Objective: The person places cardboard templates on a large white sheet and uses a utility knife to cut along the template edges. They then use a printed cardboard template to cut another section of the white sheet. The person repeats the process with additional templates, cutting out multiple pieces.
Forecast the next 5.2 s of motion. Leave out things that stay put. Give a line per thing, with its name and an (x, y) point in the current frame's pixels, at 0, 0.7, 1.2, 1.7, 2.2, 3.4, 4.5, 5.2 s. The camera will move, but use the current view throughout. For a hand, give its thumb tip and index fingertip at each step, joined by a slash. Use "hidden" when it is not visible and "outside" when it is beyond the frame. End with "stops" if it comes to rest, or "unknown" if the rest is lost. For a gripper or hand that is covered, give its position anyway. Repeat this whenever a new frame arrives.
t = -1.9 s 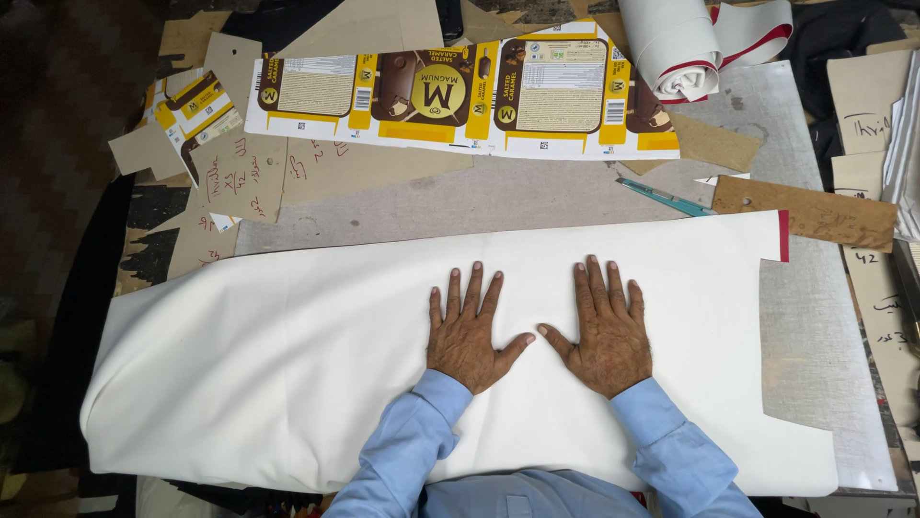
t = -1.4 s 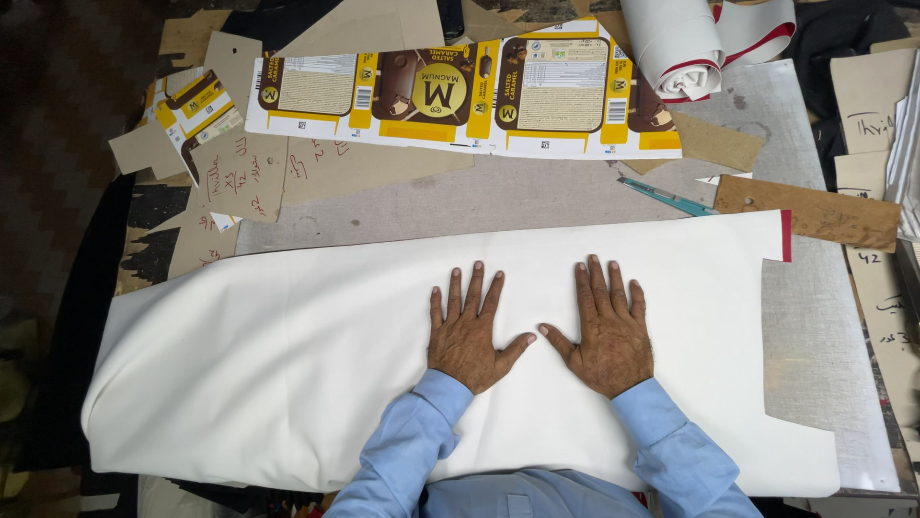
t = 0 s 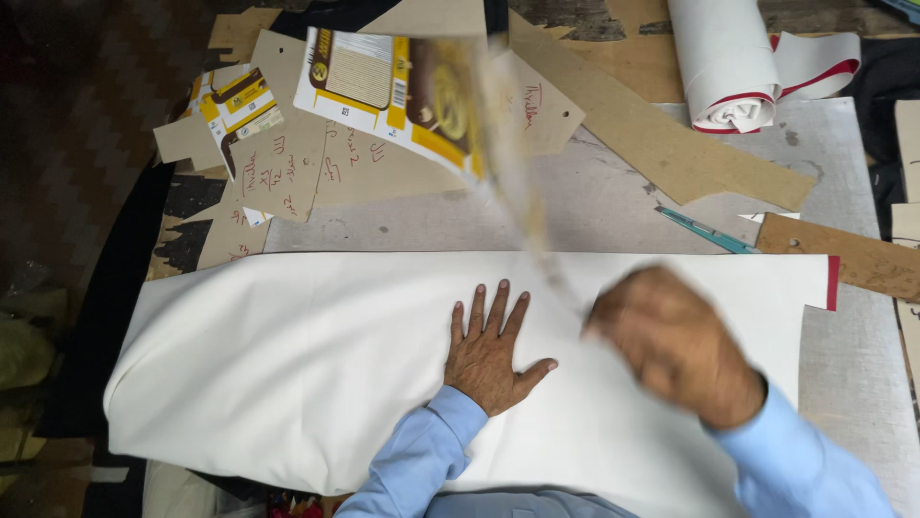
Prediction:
long cardboard template with Magnum print on one side: (474, 129) (495, 356) (532, 330) (544, 337) (549, 332) (550, 346) (535, 341) (535, 341)
large white sheet with red backing: (460, 367) (460, 367) (460, 367) (503, 426) (497, 431) (486, 436) (466, 429) (463, 426)
brown wooden slab: (841, 256) (841, 256) (891, 231) outside stops
left hand: (551, 367)/(520, 301) (363, 314)/(358, 273) (360, 371)/(355, 277) (361, 370)/(364, 278) (371, 374)/(380, 279) (373, 379)/(386, 280) (350, 271)/(348, 257) (353, 268)/(351, 261)
right hand: (626, 337)/(617, 338) (782, 356)/(809, 327) (878, 268)/(890, 213) (857, 282)/(887, 289) (879, 284)/(890, 283) (882, 289)/(877, 281) (828, 272)/(833, 260) (837, 271)/(864, 267)

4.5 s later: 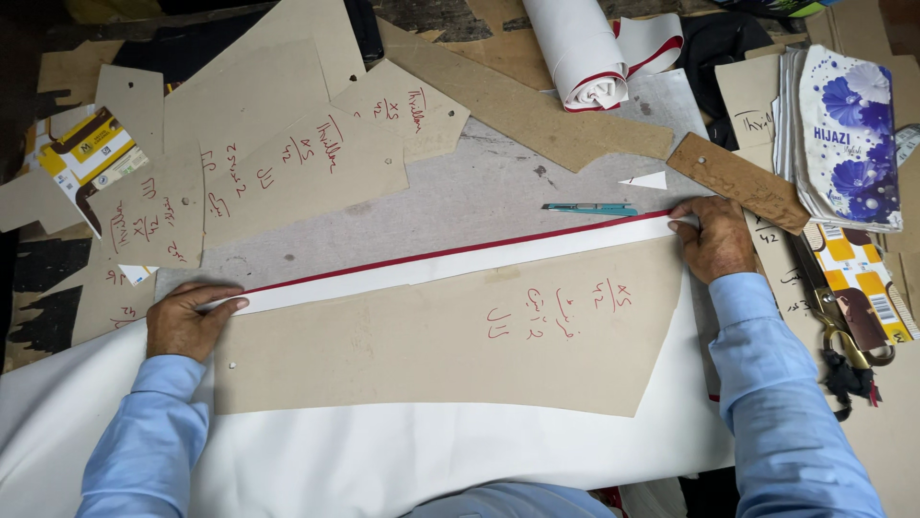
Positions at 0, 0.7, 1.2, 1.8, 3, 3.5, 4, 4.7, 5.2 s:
long cardboard template with Magnum print on one side: (453, 338) (453, 338) (467, 324) (464, 314) (461, 309) (457, 313) (498, 293) (436, 291) (421, 303)
large white sheet with red backing: (402, 439) (399, 437) (412, 425) (412, 425) (416, 414) (395, 416) stops
teal utility knife: (591, 209) (591, 209) (591, 209) (591, 209) (591, 209) (591, 209) (591, 209) (505, 218) (232, 323)
left hand: (244, 306)/(238, 291) (247, 301)/(243, 294) (265, 356)/(246, 303) (275, 392)/(261, 297) (271, 390)/(258, 300) (267, 399)/(256, 304) (263, 387)/(236, 299) (323, 348)/(238, 295) (348, 333)/(277, 304)
right hand: (675, 225)/(677, 215) (680, 223)/(697, 216) (607, 347)/(639, 292) (628, 326)/(658, 293) (681, 259)/(695, 245) (660, 279)/(666, 265) (643, 264)/(648, 255) (503, 215)/(506, 216) (244, 315)/(194, 347)

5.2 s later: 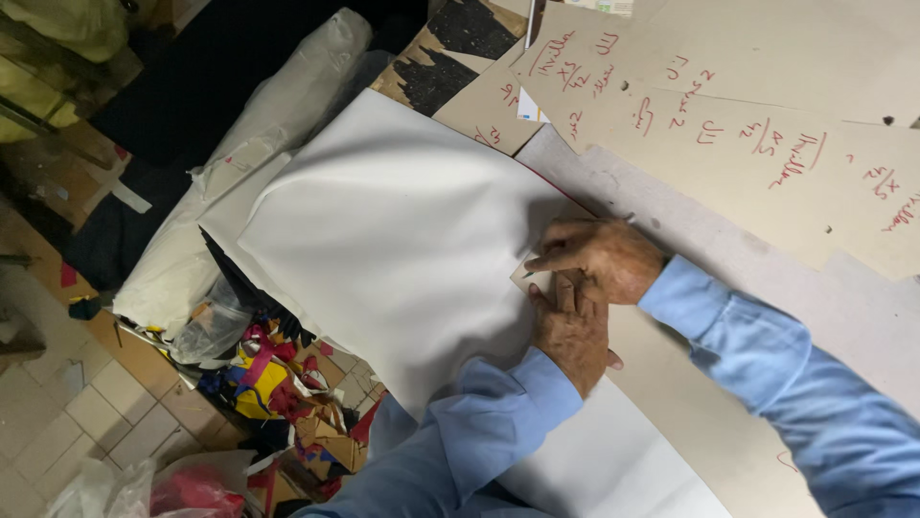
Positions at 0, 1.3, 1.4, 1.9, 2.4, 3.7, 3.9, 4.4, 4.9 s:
long cardboard template with Magnum print on one side: (719, 417) (760, 428) (749, 434) (742, 429) (747, 445) (758, 461) (771, 477) (746, 430) (754, 431)
teal utility knife: (553, 265) (578, 348) (569, 341) (586, 370) (691, 497) outside outside outside outside
left hand: (623, 365)/(590, 278) (552, 276)/(630, 277) (542, 271)/(640, 287) (541, 268)/(631, 293) (624, 298)/(648, 307) (736, 460)/(807, 486) outside outside outside
right hand: (579, 277)/(529, 268) (562, 353)/(550, 322) (549, 339)/(536, 309) (563, 365)/(561, 332) (676, 491)/(672, 457) outside outside outside outside

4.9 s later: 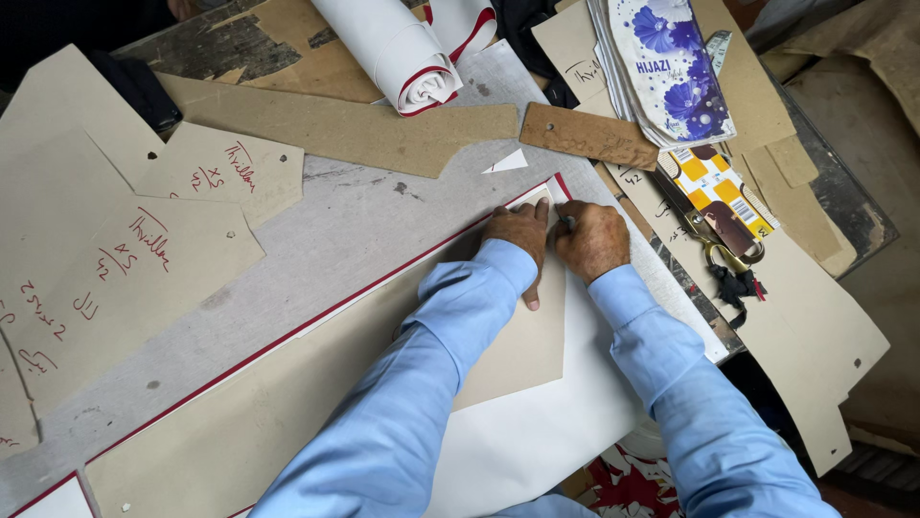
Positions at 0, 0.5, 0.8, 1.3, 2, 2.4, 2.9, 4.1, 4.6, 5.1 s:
long cardboard template with Magnum print on one side: (359, 374) (360, 361) (344, 360) (329, 369) (355, 380) (328, 414) (333, 416) (289, 416) (302, 409) (313, 410)
teal utility knife: (565, 224) (572, 262) (574, 295) (570, 360) (579, 418) (469, 418) (282, 418) (119, 446) (274, 360) (363, 305)
left hand: (529, 310)/(537, 194) (529, 309)/(549, 195) (531, 310)/(549, 195) (529, 314)/(549, 200) (536, 315)/(549, 210) (413, 432)/(406, 402) outside outside outside outside
right hand: (563, 230)/(563, 209) (568, 270)/(568, 248) (566, 299)/(568, 282) (564, 362)/(569, 343) (577, 425)/(579, 401) (632, 388)/(609, 359) (291, 432)/(271, 420) (111, 466)/(82, 476) (252, 376)/(230, 384) (338, 321)/(322, 325)

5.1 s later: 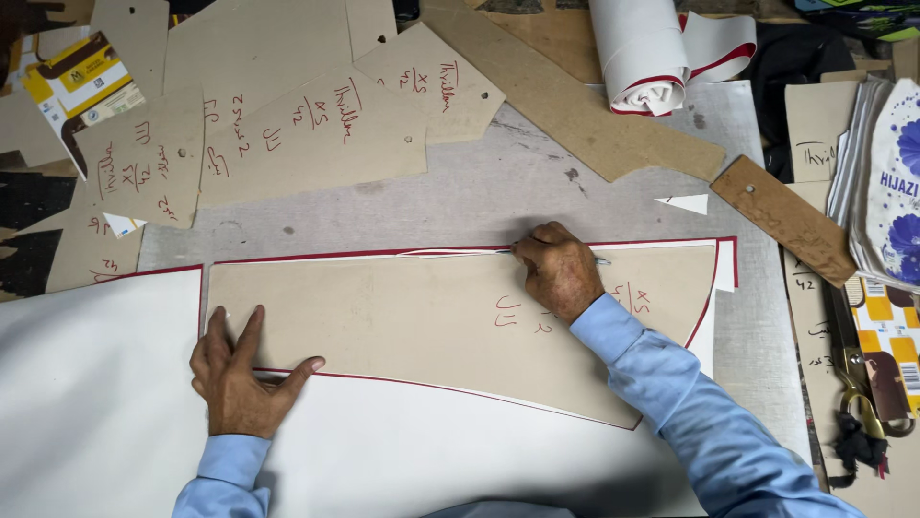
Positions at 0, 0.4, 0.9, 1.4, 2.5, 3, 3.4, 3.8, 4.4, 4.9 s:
long cardboard template with Magnum print on one side: (460, 319) (457, 322) (458, 316) (480, 308) (470, 303) (470, 319) (473, 277) (553, 263) (679, 241) (452, 184)
teal utility knife: (561, 256) (648, 255) (606, 243) (567, 232) (681, 258) (659, 243) (736, 209) (687, 268) (652, 259) (691, 278)
tapered white panel with red backing: hidden hidden hidden hidden (460, 380) (460, 256) (462, 205) (455, 225) (446, 235) (492, 257)
left hand: (323, 367)/(261, 315) (326, 365)/(270, 313) (324, 368)/(268, 315) (329, 369)/(262, 317) (264, 319)/(231, 256) (253, 337)/(247, 268) (207, 279)/(205, 242) (185, 271)/(212, 247) (260, 282)/(240, 257) (334, 314)/(321, 270)
right hand: (530, 257)/(517, 253) (617, 256)/(607, 252) (765, 250)/(749, 242) (551, 257)/(564, 239) (651, 299)/(662, 238) (656, 310)/(660, 233) (722, 235)/(725, 204) (698, 278)/(693, 250) (624, 257)/(659, 245) (645, 271)/(647, 259)

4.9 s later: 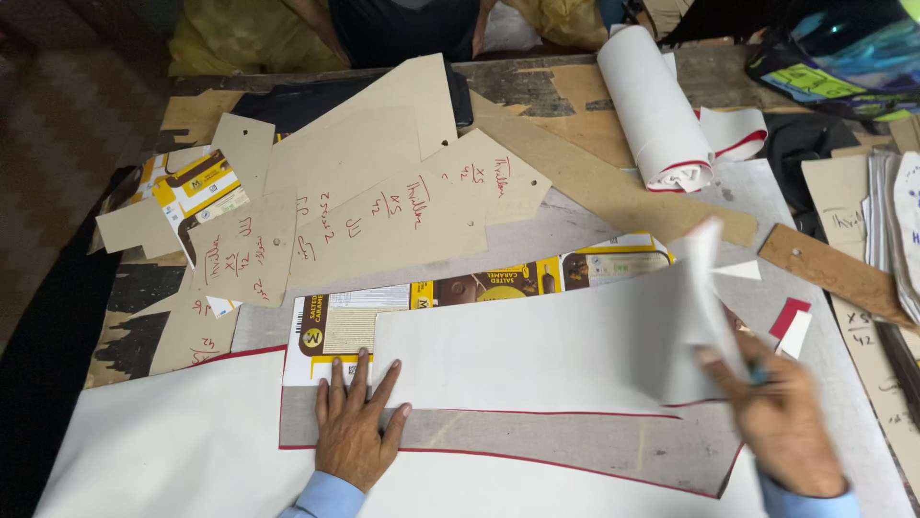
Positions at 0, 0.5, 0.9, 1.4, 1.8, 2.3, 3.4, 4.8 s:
long cardboard template with Magnum print on one side: (503, 282) (460, 319) (502, 336) (515, 340) (506, 341) (854, 294) stops
large white sheet with red backing: (424, 486) (424, 486) (424, 486) (424, 486) (424, 486) (424, 486) outside (436, 464)
teal utility knife: (758, 374) (705, 357) (647, 98) (655, 233) (761, 325) hidden outside (714, 321)
tapered white panel with red backing: (553, 353) (560, 391) (594, 78) (562, 146) stops
left hand: (403, 411)/(392, 366) (391, 425)/(375, 378) (403, 427)/(384, 380) (407, 426)/(373, 381) (412, 422)/(384, 375) (408, 422)/(359, 371) (161, 517)/(154, 514) (172, 325)/(150, 320)
right hand: (709, 368)/(708, 354) (642, 367)/(624, 336) (654, 35)/(641, 40) (627, 236)/(638, 230) (701, 353)/(767, 329) outside outside (703, 317)/(755, 303)

